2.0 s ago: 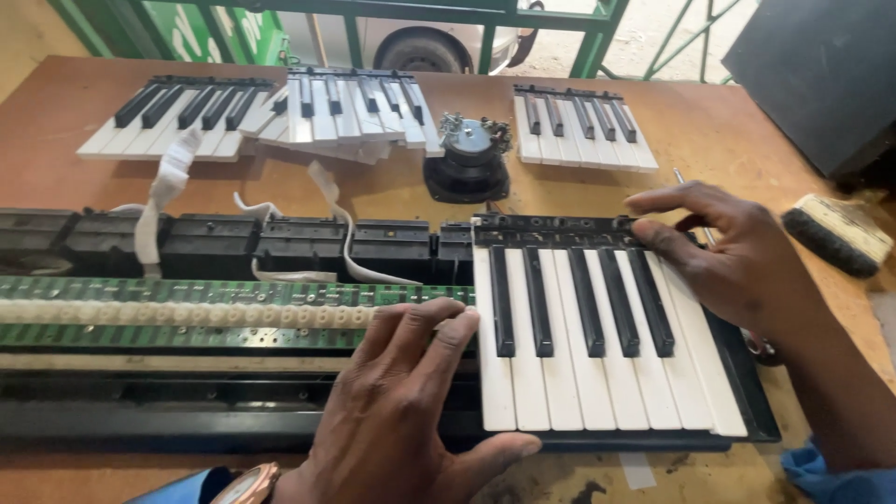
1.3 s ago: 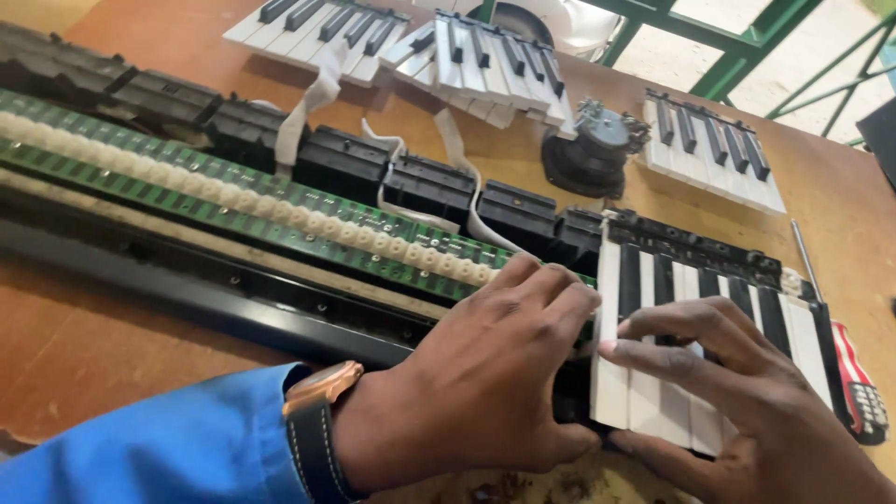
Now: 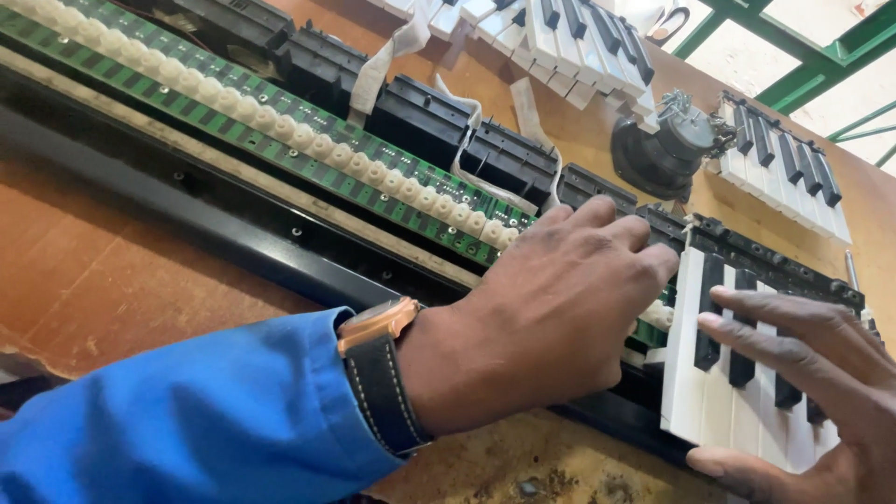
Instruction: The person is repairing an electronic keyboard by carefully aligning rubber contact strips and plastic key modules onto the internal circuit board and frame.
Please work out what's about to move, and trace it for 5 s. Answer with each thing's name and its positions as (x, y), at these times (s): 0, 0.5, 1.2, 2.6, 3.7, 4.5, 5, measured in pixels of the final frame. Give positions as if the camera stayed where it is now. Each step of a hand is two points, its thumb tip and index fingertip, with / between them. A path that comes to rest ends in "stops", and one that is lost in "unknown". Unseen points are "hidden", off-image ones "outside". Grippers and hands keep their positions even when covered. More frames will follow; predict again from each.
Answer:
black and white piano key module: (759, 361) (752, 370) (790, 366) (726, 367) (723, 360) (727, 369) (731, 367)
single white piano key: hidden hidden hidden (883, 433) (877, 424) (877, 430) (866, 424)
left hand: (608, 317)/(640, 298) (611, 317)/(639, 302) (694, 386)/(727, 357) (842, 283)/(835, 285) (842, 282)/(839, 278) (845, 280)/(845, 278) (848, 283)/(849, 278)
right hand: (685, 461)/(705, 312) (661, 449)/(674, 312) (729, 435)/(768, 280) (875, 305)/(861, 282) (895, 308)/(860, 293) outside/(869, 296) outside/(873, 300)

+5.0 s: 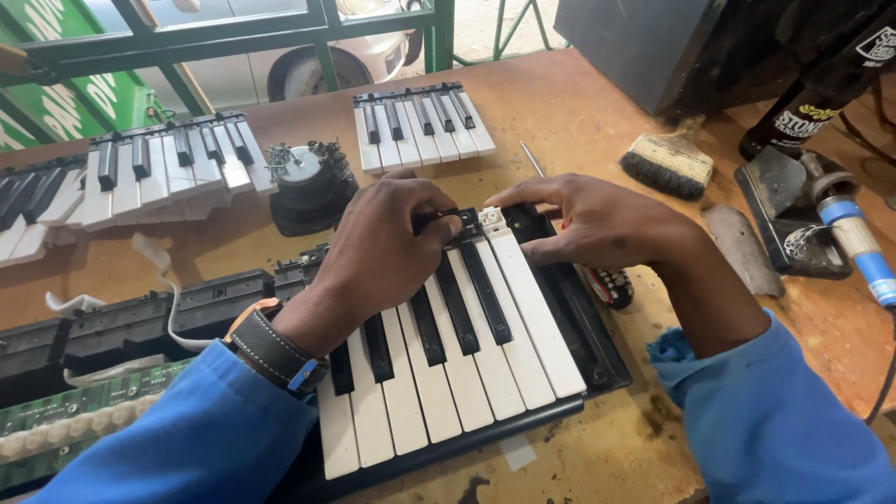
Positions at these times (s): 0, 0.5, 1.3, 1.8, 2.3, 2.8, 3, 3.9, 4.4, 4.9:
left hand: (445, 220)/(457, 209) (445, 221)/(459, 209) (455, 221)/(463, 226) (453, 218)/(461, 227) (449, 218)/(461, 216) (451, 223)/(462, 216) (453, 223)/(463, 220) (455, 224)/(453, 230) (456, 225)/(456, 234) (458, 233)/(461, 230)
right hand: (523, 255)/(494, 207) (531, 289)/(492, 205) (530, 284)/(486, 207) (532, 282)/(486, 199) (497, 206)/(483, 213) (484, 217)/(480, 220) (482, 216)/(480, 222) (497, 221)/(486, 218) (482, 219)/(487, 218) (487, 221)/(485, 213)

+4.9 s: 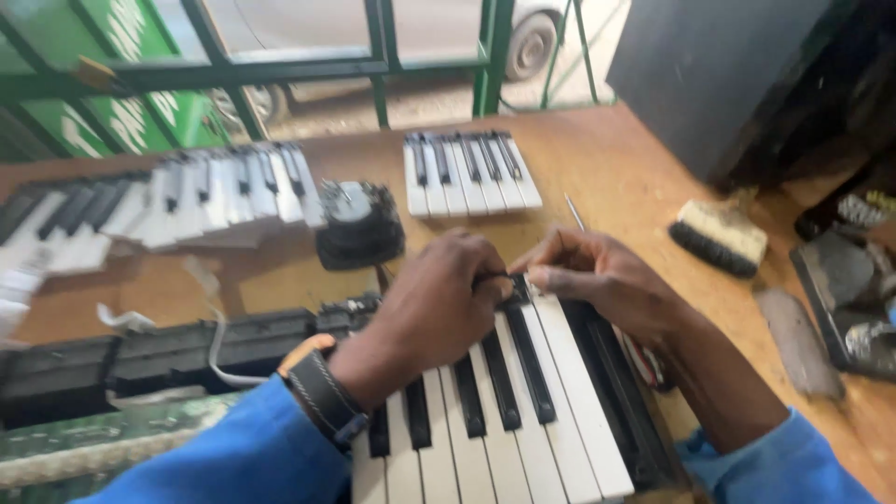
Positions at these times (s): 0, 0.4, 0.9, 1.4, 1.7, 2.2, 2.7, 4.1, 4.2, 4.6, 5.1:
black and white piano key module: (469, 406) (459, 384) (459, 384) (459, 384) (459, 384) (459, 384) (459, 384) (454, 348) (459, 352) stops
single white piano key: (581, 395) (575, 375) stops
left hand: (499, 290)/(502, 286) (456, 401)/(416, 255) (382, 429)/(373, 311) (393, 456)/(369, 330) outside/(358, 331) outside/(353, 332) outside/(372, 341) (353, 414)/(355, 365) (365, 423)/(359, 354) (382, 474)/(365, 346) (384, 455)/(364, 343)
right hand: (530, 281)/(528, 272) (569, 318)/(524, 274) (567, 323)/(516, 271) (555, 331)/(513, 288) (520, 337)/(507, 278) (516, 304)/(509, 270) (547, 302)/(526, 273) (536, 293)/(510, 295) (536, 293)/(513, 293) (548, 283)/(519, 290) (548, 279)/(517, 286)

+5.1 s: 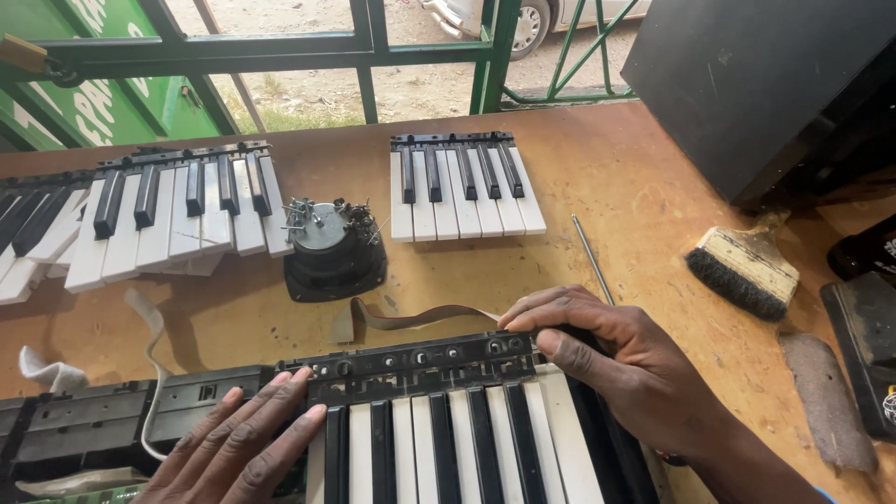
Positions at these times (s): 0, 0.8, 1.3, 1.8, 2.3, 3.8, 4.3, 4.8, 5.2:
black and white piano key module: (431, 434) (437, 478) outside outside (424, 473) (122, 294) (120, 295) (116, 298) (104, 304)
left hand: outside/(321, 400) outside/(310, 352) (423, 393)/(409, 393) (430, 388)/(419, 404) (419, 375)/(405, 401) outside/(23, 223) outside/(0, 206) outside/(3, 213) outside
right hand: (543, 335)/(506, 334) (509, 361)/(497, 320) (513, 367)/(498, 323) (513, 354)/(496, 345) (517, 338)/(494, 334) (386, 499)/outside (391, 489)/outside outside/(305, 489) outside

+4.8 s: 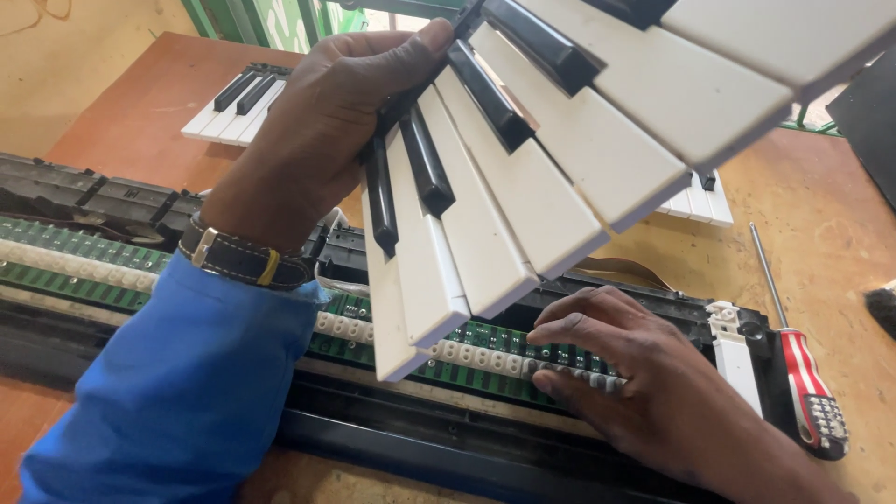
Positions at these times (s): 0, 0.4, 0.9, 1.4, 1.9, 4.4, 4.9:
black and white piano key module: (553, 147) (557, 148) (508, 128) (534, 267) (547, 287) hidden hidden
single white piano key: (736, 371) (736, 371) (736, 371) (736, 371) (736, 371) (765, 428) (773, 427)
left hand: (437, 41)/(469, 79) (430, 38)/(463, 82) (382, 69)/(397, 26) (509, 134)/(501, 163) (530, 171)/(512, 201) unknown
right hand: (537, 382)/(527, 349) (529, 396)/(519, 372) (549, 399)/(523, 355) outside/(687, 230) (642, 327)/(638, 283) (742, 308)/(724, 311) (721, 319)/(733, 314)

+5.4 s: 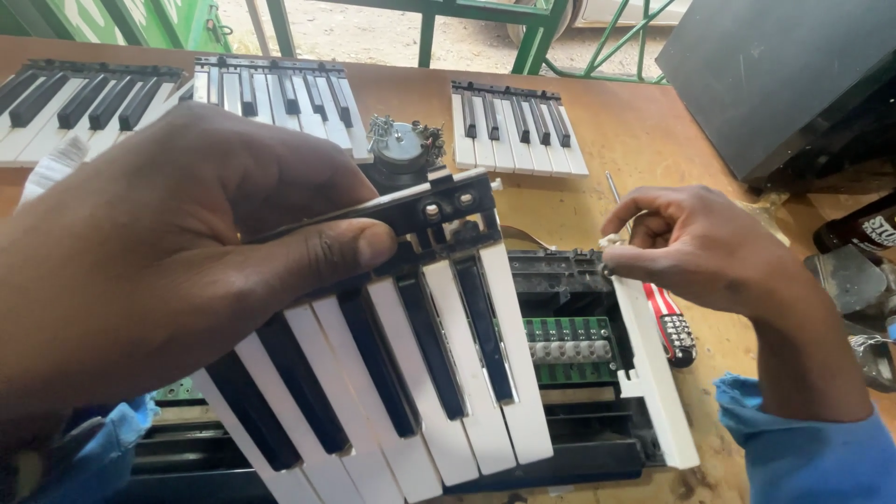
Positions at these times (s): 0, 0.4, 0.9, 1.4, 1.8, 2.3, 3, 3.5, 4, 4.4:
black and white piano key module: (389, 350) (397, 368) (427, 376) (422, 396) (422, 394) (438, 396) (426, 394) (429, 393) (451, 371) (480, 351)
single white piano key: (651, 357) (681, 354) (590, 372) (584, 375) (579, 375) (595, 379) (581, 377) (577, 378) (623, 380) (633, 351)
left hand: (248, 246)/(240, 276) (420, 285)/(383, 339) (457, 313)/(402, 366) (455, 328)/(420, 371) (453, 327)/(409, 373) (460, 331)/(419, 367) (453, 329)/(417, 367) (459, 314)/(424, 349) (497, 252)/(479, 261) (533, 239)/(513, 239)
right hand: (607, 259)/(609, 256) (652, 251)/(606, 249) (597, 294)/(549, 253) (598, 295)/(560, 264) (592, 301)/(563, 258) (588, 305)/(557, 270) (591, 292)/(554, 257) (576, 279)/(542, 262) (582, 241)/(553, 238) (594, 226)/(574, 237)

